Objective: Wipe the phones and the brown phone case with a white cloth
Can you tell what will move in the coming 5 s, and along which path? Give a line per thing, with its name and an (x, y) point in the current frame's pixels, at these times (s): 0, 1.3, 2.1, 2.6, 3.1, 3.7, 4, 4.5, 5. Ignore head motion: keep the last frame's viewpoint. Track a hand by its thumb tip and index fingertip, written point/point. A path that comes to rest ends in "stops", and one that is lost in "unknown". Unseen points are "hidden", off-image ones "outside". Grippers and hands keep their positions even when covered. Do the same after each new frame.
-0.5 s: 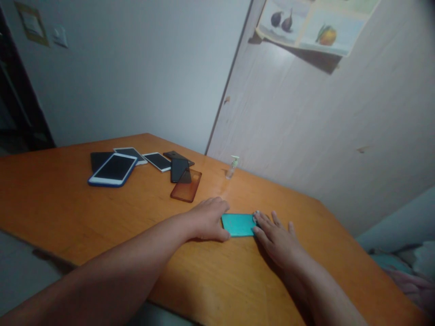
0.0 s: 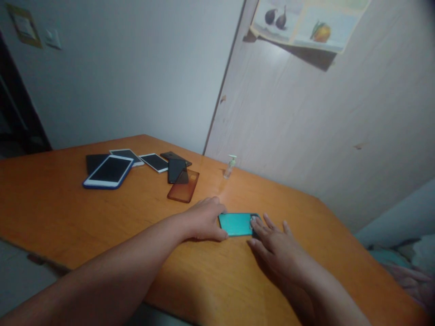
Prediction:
teal smartphone: (238, 225) (240, 225) (239, 221) (228, 225) (226, 225) (230, 225) (233, 226) (249, 221) (244, 221)
small white cloth: (254, 221) (257, 231) (227, 228) (231, 217) (228, 217) (235, 217) (241, 216) (221, 222) (228, 225)
left hand: (227, 237)/(227, 219) (224, 238)/(227, 221) (224, 238)/(229, 208) (225, 238)/(229, 206) (224, 238)/(229, 205) (224, 238)/(228, 209) (224, 238)/(228, 208) (226, 237)/(229, 205) (224, 236)/(229, 209)
right hand: (250, 241)/(248, 222) (256, 244)/(250, 232) (233, 241)/(226, 225) (231, 231)/(228, 216) (230, 231)/(227, 214) (240, 229)/(237, 215) (241, 227)/(239, 214) (229, 233)/(223, 216) (234, 240)/(231, 220)

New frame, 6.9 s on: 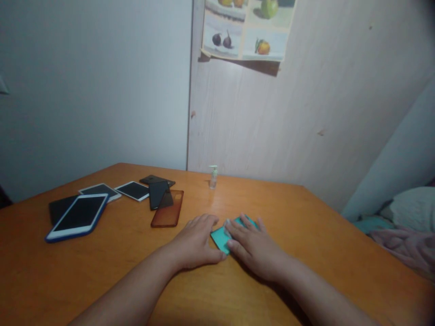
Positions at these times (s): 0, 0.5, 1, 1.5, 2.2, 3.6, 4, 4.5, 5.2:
teal smartphone: (223, 238) (231, 234) (231, 234) (229, 236) (234, 233) (230, 236) (228, 240) (225, 243) (233, 238)
small white cloth: (228, 229) (245, 223) (246, 225) (231, 234) (254, 232) (241, 219) (235, 220) (230, 229) (243, 220)
left hand: (223, 256)/(220, 228) (224, 258)/(221, 238) (224, 257)/(221, 237) (225, 256)/(221, 239) (225, 257)/(221, 238) (226, 258)/(219, 240) (230, 261)/(220, 238) (232, 261)/(221, 238) (235, 258)/(221, 235)
right hand: (228, 245)/(224, 226) (238, 242)/(238, 224) (243, 243)/(242, 226) (236, 262)/(230, 232) (246, 250)/(247, 231) (238, 232)/(237, 218) (237, 235)/(234, 220) (239, 243)/(232, 226) (244, 232)/(241, 218)

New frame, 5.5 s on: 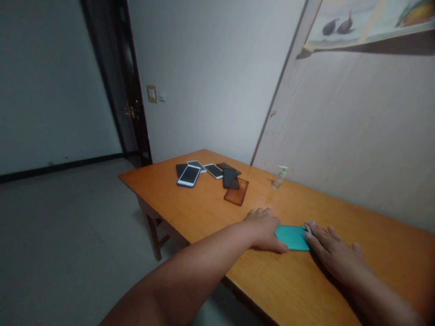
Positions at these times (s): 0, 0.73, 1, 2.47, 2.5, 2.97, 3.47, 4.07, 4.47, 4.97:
teal smartphone: (294, 238) (283, 238) (295, 237) (296, 238) (297, 237) (293, 239) (291, 235) (288, 232) stops
small white cloth: (308, 227) (284, 227) (309, 221) (313, 225) (317, 226) (301, 226) (307, 222) (303, 230) (296, 223) (304, 214)
left hand: (292, 253)/(279, 230) (284, 252)/(273, 229) (276, 243)/(278, 225) (279, 237)/(278, 244) (279, 237)/(277, 244) (281, 239)/(280, 245) (280, 235)/(276, 241) (276, 232)/(273, 233) (278, 232)/(274, 233) (281, 233)/(275, 233)
right hand: (305, 237)/(302, 224) (291, 236)/(281, 223) (314, 223)/(307, 215) (315, 224)/(307, 230) (316, 224)/(307, 229) (304, 226)/(296, 228) (309, 220)/(300, 220) (305, 228)/(306, 231) (296, 225)/(297, 224) (301, 224)/(293, 210)

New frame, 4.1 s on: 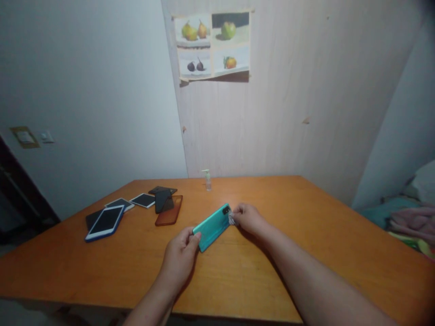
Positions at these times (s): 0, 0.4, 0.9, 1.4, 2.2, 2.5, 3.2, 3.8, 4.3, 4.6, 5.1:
teal smartphone: (213, 227) (210, 228) (211, 229) (210, 229) (210, 227) (218, 216) (207, 230) (208, 227) stops
small white cloth: (232, 217) (221, 216) (223, 205) (224, 202) (221, 208) (202, 220) (208, 214) (216, 210) (223, 211) (216, 226) (228, 217)
right hand: (233, 214)/(234, 217) (222, 217)/(222, 216) (222, 215)/(216, 206) (215, 227)/(214, 208) (216, 230)/(215, 211) (206, 242)/(199, 221) (212, 238)/(204, 218) (215, 234)/(209, 215) (219, 231)/(215, 215) (218, 230)/(215, 231) (231, 216)/(228, 212)

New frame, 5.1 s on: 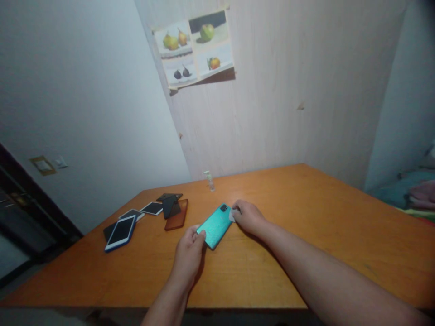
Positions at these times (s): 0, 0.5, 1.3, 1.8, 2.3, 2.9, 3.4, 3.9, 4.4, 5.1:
teal smartphone: (215, 225) (214, 227) (217, 232) (217, 234) (215, 232) (216, 235) (217, 235) (219, 232) (217, 234) (215, 241)
small white cloth: (232, 215) (234, 216) (234, 219) (231, 221) (219, 236) (229, 217) (229, 227) (223, 244) (228, 229) (222, 230)
left hand: (208, 230)/(207, 229) (219, 243)/(205, 226) (222, 246)/(211, 237) (224, 247)/(213, 239) (220, 246)/(212, 238) (221, 248)/(212, 237) stops
right hand: (236, 213)/(233, 209) (235, 214)/(235, 217) (233, 211)/(237, 214) (234, 221)/(231, 225) (226, 237)/(219, 234) (232, 226)/(228, 216) (233, 237)/(228, 228) (232, 247)/(224, 244) (232, 236)/(227, 235) (227, 231)/(222, 224)

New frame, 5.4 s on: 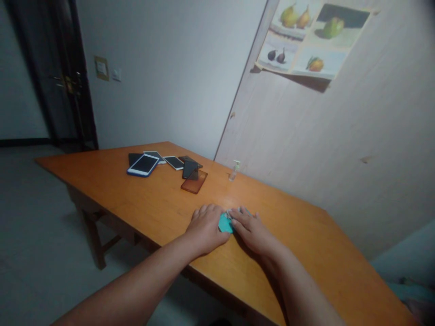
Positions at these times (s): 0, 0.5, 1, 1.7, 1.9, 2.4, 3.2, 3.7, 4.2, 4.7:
small white cloth: (229, 216) (223, 213) (240, 211) (229, 218) (242, 217) (235, 217) (236, 215) (238, 214) (235, 218) (231, 219)
left hand: (226, 231)/(224, 218) (225, 231)/(224, 212) (226, 232)/(223, 210) (227, 231)/(223, 215) (227, 233)/(223, 216) (229, 216)/(231, 211) (219, 218)/(225, 217) (229, 215)/(227, 212) (233, 218)/(233, 219) (228, 212)/(225, 210)
right hand: (234, 219)/(230, 210) (230, 220)/(225, 212) (239, 219)/(236, 210) (235, 230)/(229, 219) (245, 220)/(241, 219) (239, 214)/(240, 216) (246, 205)/(249, 210) (248, 205)/(247, 210) (236, 213)/(237, 212) (233, 215)/(230, 220)

